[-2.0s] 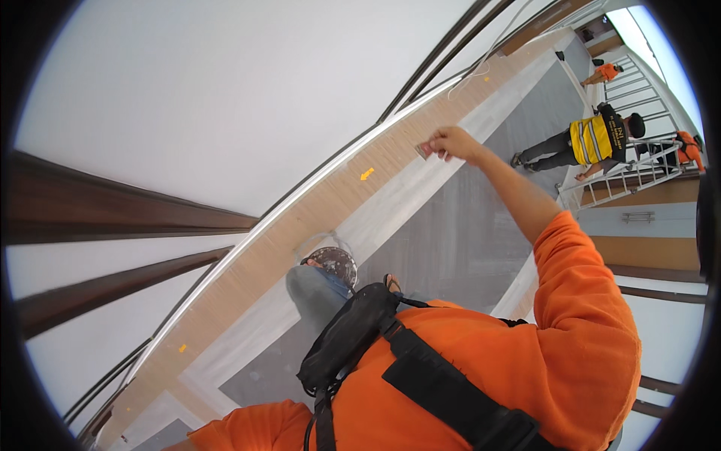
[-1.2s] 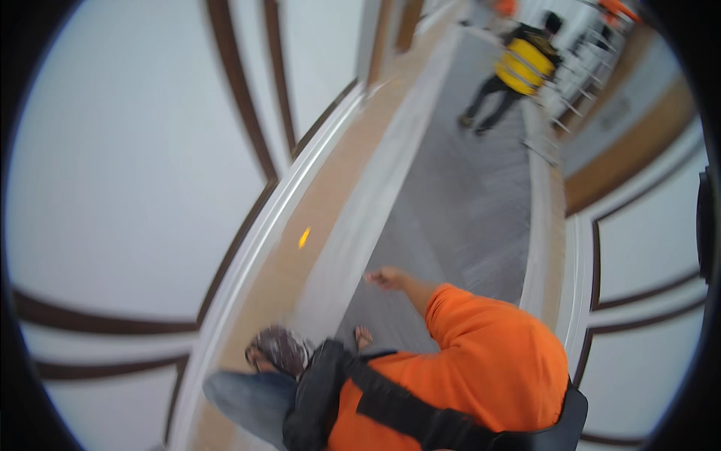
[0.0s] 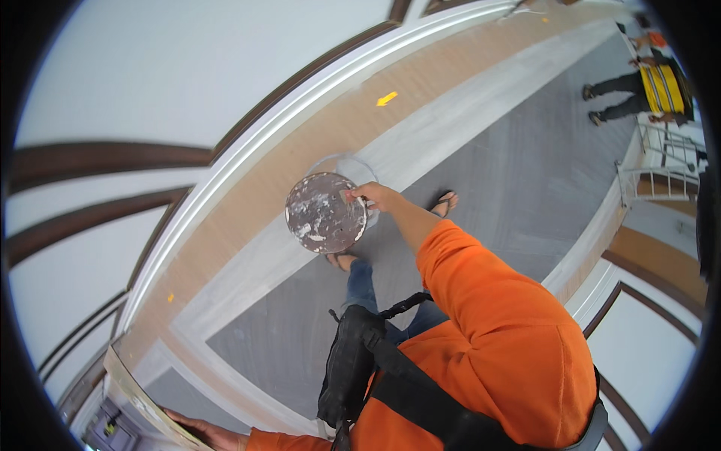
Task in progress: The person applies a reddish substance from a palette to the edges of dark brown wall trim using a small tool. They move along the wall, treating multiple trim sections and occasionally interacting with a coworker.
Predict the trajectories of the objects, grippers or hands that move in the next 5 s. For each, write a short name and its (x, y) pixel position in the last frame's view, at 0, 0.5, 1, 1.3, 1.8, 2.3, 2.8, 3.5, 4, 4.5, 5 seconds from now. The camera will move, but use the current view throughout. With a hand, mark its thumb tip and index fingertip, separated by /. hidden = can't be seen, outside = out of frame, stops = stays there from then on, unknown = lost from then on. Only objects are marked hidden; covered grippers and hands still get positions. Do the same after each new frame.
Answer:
wooden palette board: (141, 400) (164, 295) (233, 253) (228, 238) (180, 187) (227, 123) outside hidden hidden hidden hidden
small red scraper: (347, 196) (344, 178) (383, 214) (410, 255) (388, 183) (323, 121) (338, 154) hidden hidden outside hidden
round paint-spattered stool: (326, 212) (321, 189) (291, 191) (291, 191) (291, 191) (291, 191) (291, 191) hidden hidden hidden hidden
left hand: outside/(164, 419) (163, 329)/(166, 315) (203, 287)/(219, 267) (198, 266)/(213, 247) (139, 213)/(161, 188) (175, 126)/(215, 109) outside unknown
right hand: (351, 194)/(347, 197) (346, 176)/(344, 179) (385, 211)/(383, 213) (412, 248)/(409, 249) (392, 193)/(393, 187) (330, 127)/(329, 125) (342, 157)/(342, 156) unknown

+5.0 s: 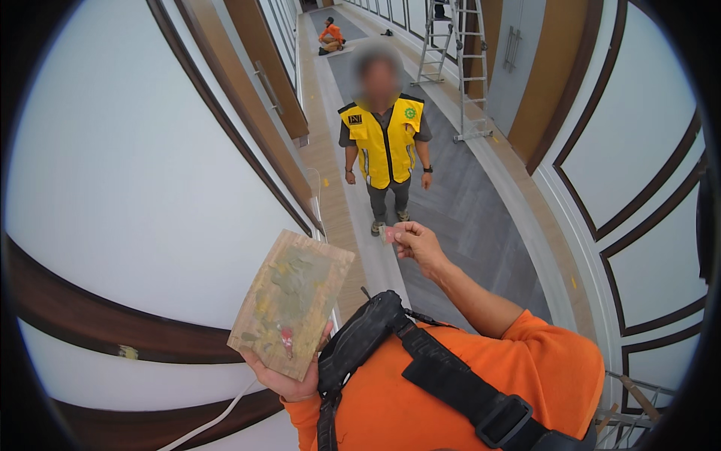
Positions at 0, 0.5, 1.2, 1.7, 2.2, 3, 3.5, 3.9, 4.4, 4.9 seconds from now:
wooden palette board: (291, 303) (293, 303) (279, 305) (291, 306) (307, 303) (301, 296) (282, 315) (274, 317) (282, 306) (314, 338)
small red scraper: (390, 233) (369, 212) (300, 235) (309, 262) (346, 231) (331, 237) (359, 179) (340, 134) (313, 132) (324, 228)
left hand: (239, 348)/(259, 313) (251, 356)/(277, 306) (255, 371)/(265, 320) (267, 371)/(280, 342) (260, 361)/(275, 316) (260, 350)/(282, 306) (245, 385)/(245, 345) (214, 364)/(238, 319) (222, 343)/(249, 305) (271, 387)/(279, 358)
right hand: (396, 234)/(394, 229) (382, 212)/(376, 202) (310, 231)/(302, 227) (323, 262)/(312, 256) (358, 229)/(351, 218) (341, 233)/(337, 225) (369, 171)/(368, 170) (351, 122)/(343, 121) (335, 123)/(326, 112) (336, 224)/(333, 219)

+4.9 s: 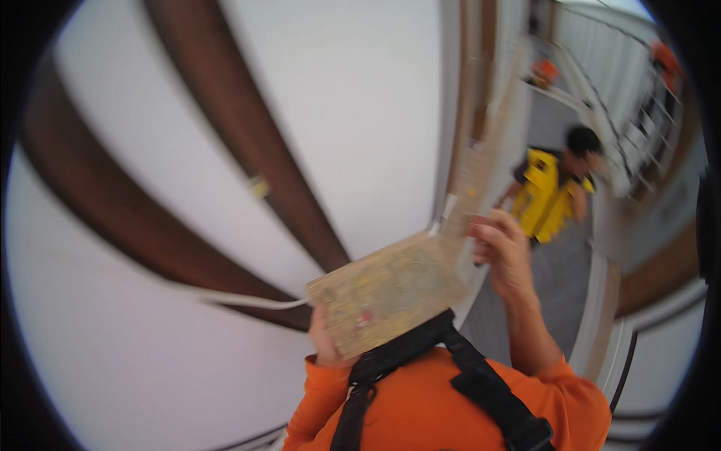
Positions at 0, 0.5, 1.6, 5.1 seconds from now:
wooden palette board: (386, 293) (385, 268) (418, 233) (360, 140)
left hand: (319, 299)/(345, 284) (326, 268)/(356, 255) (348, 212)/(401, 205) (303, 148)/(293, 126)
right hand: (485, 227)/(484, 223) (510, 224)/(508, 217) unknown

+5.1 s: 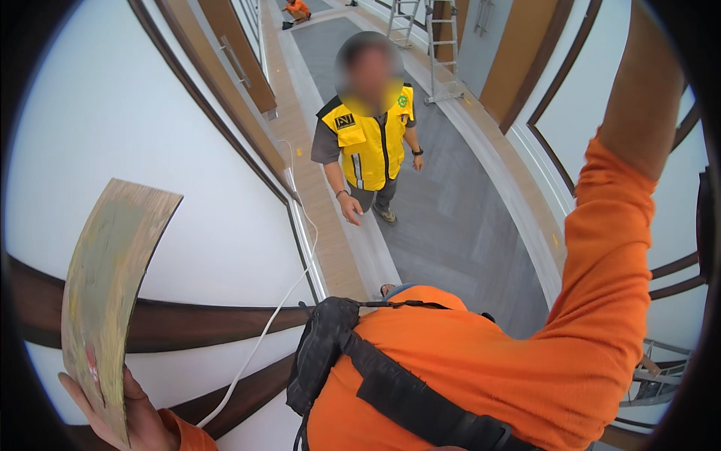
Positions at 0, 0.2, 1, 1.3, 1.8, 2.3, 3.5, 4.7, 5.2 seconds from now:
wooden palette board: (110, 293) (105, 276) (83, 228) (80, 231) (89, 237) (99, 214) (84, 235) hidden (81, 229)
small red scraper: hidden hidden (498, 40) (479, 42) (466, 45) (464, 47) (455, 45) (449, 47) (447, 47)
left hand: (92, 374)/(74, 350) (86, 348)/(68, 336) (49, 310)/(58, 267) (55, 312)/(60, 272) (67, 313)/(69, 275) (60, 306)/(82, 247) (68, 315)/(68, 279) unknown

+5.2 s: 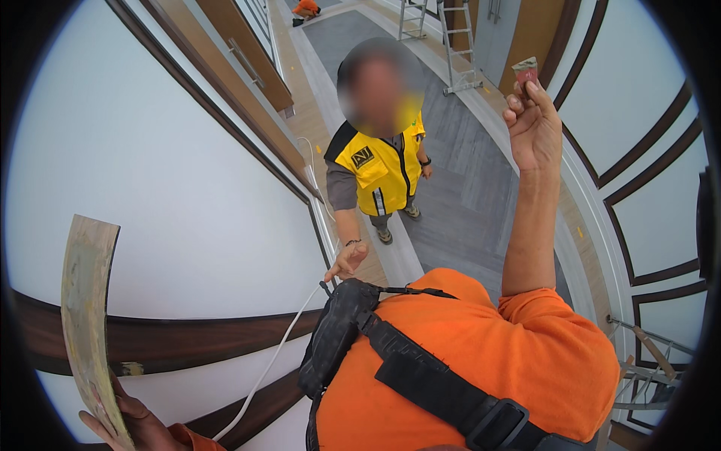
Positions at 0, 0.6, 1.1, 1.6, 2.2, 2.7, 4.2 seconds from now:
wooden palette board: (88, 324) (91, 321) (108, 323) (128, 353) outside outside outside
small red scraper: (526, 72) (513, 68) (489, 86) (469, 125) (558, 196) (570, 255) (489, 302)
left hand: (91, 409)/(83, 367) (93, 404)/(85, 365) (107, 398)/(101, 362) (122, 431)/(114, 396) unknown
right hand: (533, 84)/(522, 76) (520, 80)/(510, 72) (493, 99)/(486, 91) (478, 134)/(472, 124) (568, 203)/(561, 190) (574, 260)/(570, 249) (497, 310)/(496, 299)

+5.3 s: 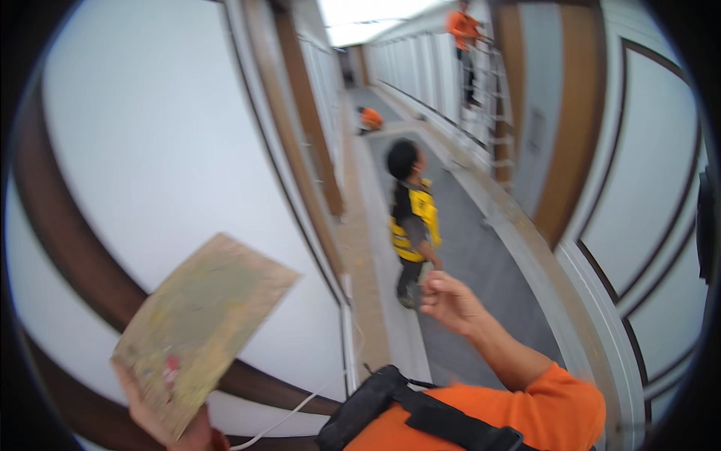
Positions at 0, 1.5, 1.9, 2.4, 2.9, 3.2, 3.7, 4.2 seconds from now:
wooden palette board: (201, 330) (191, 266) (191, 265) (190, 263) (194, 263) (193, 263) (197, 261) (189, 265)
left hand: (155, 363)/(151, 333) (129, 261)/(177, 239) (131, 260)/(181, 238) (128, 261)/(180, 239) (129, 260)/(181, 238) (128, 261)/(179, 240) (130, 259)/(182, 238) (126, 264)/(177, 241)

